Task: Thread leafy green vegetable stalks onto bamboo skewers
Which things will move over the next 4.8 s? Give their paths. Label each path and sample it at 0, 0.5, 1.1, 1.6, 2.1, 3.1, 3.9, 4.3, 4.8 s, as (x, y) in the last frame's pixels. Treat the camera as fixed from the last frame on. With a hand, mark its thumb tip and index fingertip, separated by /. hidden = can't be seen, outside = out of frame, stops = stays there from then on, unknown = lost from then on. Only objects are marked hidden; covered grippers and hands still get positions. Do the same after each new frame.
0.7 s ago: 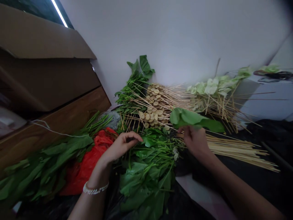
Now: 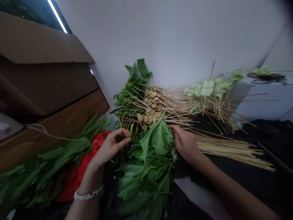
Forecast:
bamboo skewer: (168, 126) (157, 138) (157, 138) (156, 139) (154, 140) (182, 119) (176, 123) (167, 130) (155, 139)
leafy green stalk: (158, 137) (150, 149) (149, 150) (149, 150) (149, 151) (174, 128) (166, 128) (178, 141) (151, 151)
leafy green stalk: (132, 134) (138, 151) (138, 151) (138, 153) (137, 154) (161, 128) (152, 128) (154, 137) (140, 152)
leafy green stalk: hidden hidden hidden hidden hidden (136, 177) (134, 157) (130, 146) (133, 150)
left hand: (133, 139)/(132, 136) (141, 135)/(143, 134) (139, 134)/(140, 132) (140, 135)/(140, 134) (143, 137)/(143, 137) (150, 169)/(144, 167) (141, 139)/(138, 138) (133, 131)/(132, 129) (138, 135)/(137, 133)
right hand: (174, 133)/(166, 129) (164, 143)/(157, 140) (164, 144)/(157, 140) (164, 145)/(157, 140) (162, 146)/(156, 143) (183, 127)/(176, 123) (178, 127)/(172, 125) (171, 136)/(165, 132) (162, 145)/(155, 143)

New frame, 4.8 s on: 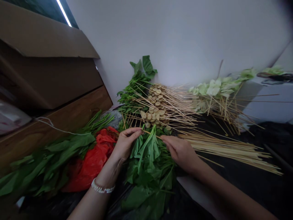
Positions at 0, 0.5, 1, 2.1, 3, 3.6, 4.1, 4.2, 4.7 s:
bamboo skewer: (159, 137) (159, 137) (158, 140) (186, 118) (165, 129) (159, 139) stops
leafy green stalk: (154, 149) (154, 149) (153, 150) (177, 124) (162, 146) (155, 151) stops
leafy green stalk: (144, 149) (144, 148) (148, 151) (166, 125) (149, 155) (146, 158) stops
leafy green stalk: (136, 147) (137, 147) (138, 150) (157, 115) (136, 146) (132, 153) (132, 154) (131, 154) (132, 157)
leafy green stalk: hidden hidden hidden hidden (137, 129) (141, 135) (142, 134) (142, 135) (145, 136)
left hand: (142, 132)/(141, 129) (143, 133)/(141, 131) (147, 136)/(144, 134) (141, 130)/(139, 131) (140, 130)/(138, 129) (142, 133)/(142, 130) (143, 133)/(143, 131) (142, 133)/(142, 132) (146, 137)/(145, 136)
right hand: (166, 142)/(158, 140) (165, 143)/(158, 140) (164, 145)/(158, 143) (187, 123)/(181, 121) (171, 137)/(164, 137) (164, 143)/(159, 145) (164, 143)/(159, 145) (163, 144)/(158, 145) (163, 145)/(157, 148)

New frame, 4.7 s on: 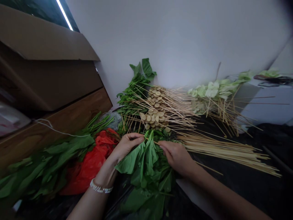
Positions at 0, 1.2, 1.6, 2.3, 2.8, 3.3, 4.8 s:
bamboo skewer: (156, 142) (177, 122) (179, 123) (166, 128) (159, 139) (159, 139) (160, 132)
leafy green stalk: (152, 155) (167, 126) (170, 121) (163, 150) (156, 153) (155, 154) (145, 142)
leafy green stalk: (145, 161) (160, 126) (158, 137) (154, 158) (148, 170) (148, 171) (140, 152)
leafy green stalk: (131, 159) (154, 118) (161, 112) (144, 149) (142, 153) (142, 152) (133, 150)
leafy green stalk: (145, 137) (144, 118) (154, 111) (134, 150) (131, 161) (130, 161) (126, 155)
leafy green stalk: hidden hidden hidden (132, 131) (136, 135) (136, 136) (130, 129)
left hand: (145, 139)/(144, 138) (127, 125)/(129, 123) (161, 156)/(164, 151) (134, 128)/(133, 127) (138, 130)/(138, 129) (139, 131)/(138, 131) (137, 134)/(134, 123)
right hand: (162, 147)/(157, 150) (179, 129)/(176, 131) (180, 128)/(177, 129) (172, 140)/(166, 140) (167, 144)/(162, 145) (166, 144)/(161, 145) (171, 137)/(169, 142)

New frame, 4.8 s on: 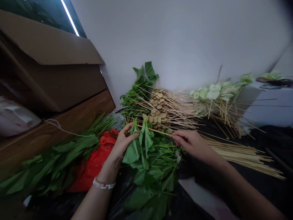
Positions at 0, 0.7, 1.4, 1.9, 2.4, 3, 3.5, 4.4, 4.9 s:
bamboo skewer: (163, 133) (171, 62) (148, 88) hidden hidden hidden hidden hidden hidden
leafy green stalk: (148, 142) (178, 41) (148, 76) hidden hidden hidden hidden hidden hidden
leafy green stalk: (144, 152) (169, 32) hidden hidden hidden hidden hidden hidden hidden
leafy green stalk: (136, 150) (175, 14) hidden hidden hidden hidden hidden hidden hidden
leafy green stalk: (131, 153) (171, 2) (137, 68) (141, 69) stops
leafy green stalk: (134, 130) (160, 12) hidden hidden hidden hidden hidden hidden hidden
bamboo skewer: hidden hidden hidden hidden hidden (190, 140) (170, 138) (168, 136) (163, 141)
leafy green stalk: hidden hidden hidden hidden hidden hidden (158, 157) (147, 141) (151, 146)
left hand: (141, 134)/(138, 123) (148, 138)/(147, 127) (145, 136)/(148, 130) (146, 136)/(149, 130) (153, 141)/(152, 143) (162, 152)/(163, 150) (163, 153)/(165, 151) (145, 131)/(144, 130) (153, 137)/(152, 135)
right hand: (173, 138)/(172, 142) (179, 84)/(176, 81) (156, 94)/(153, 93) (157, 92)/(157, 94) (192, 127)/(189, 130) (198, 143)/(197, 146) (179, 143)/(175, 143) (177, 142)/(170, 136) (174, 146)/(166, 140)

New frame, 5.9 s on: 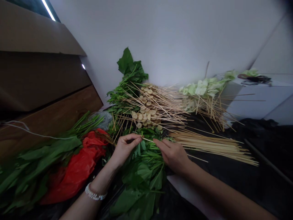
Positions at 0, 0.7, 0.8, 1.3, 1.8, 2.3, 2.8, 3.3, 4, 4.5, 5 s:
bamboo skewer: (151, 141) (151, 142) (151, 143) (154, 136) (159, 131) (164, 128) (151, 140) (150, 141) (150, 142) stops
leafy green stalk: (140, 147) (140, 150) (140, 150) (143, 149) (147, 139) (150, 155) (147, 148) (146, 148) (146, 150) (145, 152) (144, 153)
leafy green stalk: hidden hidden hidden hidden (136, 152) (133, 141) (132, 148) (133, 150) (133, 152) (135, 157) (135, 159)
left hand: (143, 139)/(143, 137) (144, 141)/(141, 139) (144, 141)/(141, 139) (138, 136)/(139, 138) (140, 147)/(137, 148) (134, 135)/(135, 134) (138, 135)/(139, 134) (139, 138)/(139, 136) (141, 139)/(141, 138) (143, 141)/(142, 142) (145, 143)/(145, 144)
right hand: (160, 147)/(153, 140) (159, 148)/(152, 144) (159, 148)/(151, 145) (160, 141)/(155, 140) (166, 137)/(160, 134) (169, 135)/(164, 134) (158, 146)/(152, 143) (159, 147)/(150, 144) (158, 148)/(150, 146) (157, 150)/(150, 149) (155, 150)/(149, 147)

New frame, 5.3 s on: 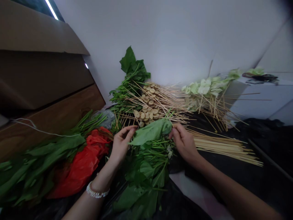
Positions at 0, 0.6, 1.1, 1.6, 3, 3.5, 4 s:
bamboo skewer: (171, 122) (174, 123) (171, 124) (155, 137) (154, 140) (154, 141) (154, 142)
leafy green stalk: (160, 129) (166, 135) (166, 145) (150, 147) (150, 149) stops
leafy green stalk: (146, 134) (150, 143) (151, 153) (141, 157) (139, 159) (137, 160) (136, 159)
leafy green stalk: hidden hidden (142, 133) (140, 134) (139, 134) (138, 139) (138, 141)
left hand: (136, 130)/(137, 128) (149, 149)/(153, 149) (143, 137)/(144, 134) (140, 133)/(143, 130) (141, 135)/(139, 133) (142, 137)/(141, 136) (143, 138)/(142, 137)
right hand: (172, 130)/(168, 134) (174, 131)/(169, 132) (172, 132)/(165, 131) (162, 143)/(156, 142) (161, 146)/(155, 147) (160, 147)/(154, 149) (160, 147)/(154, 150)

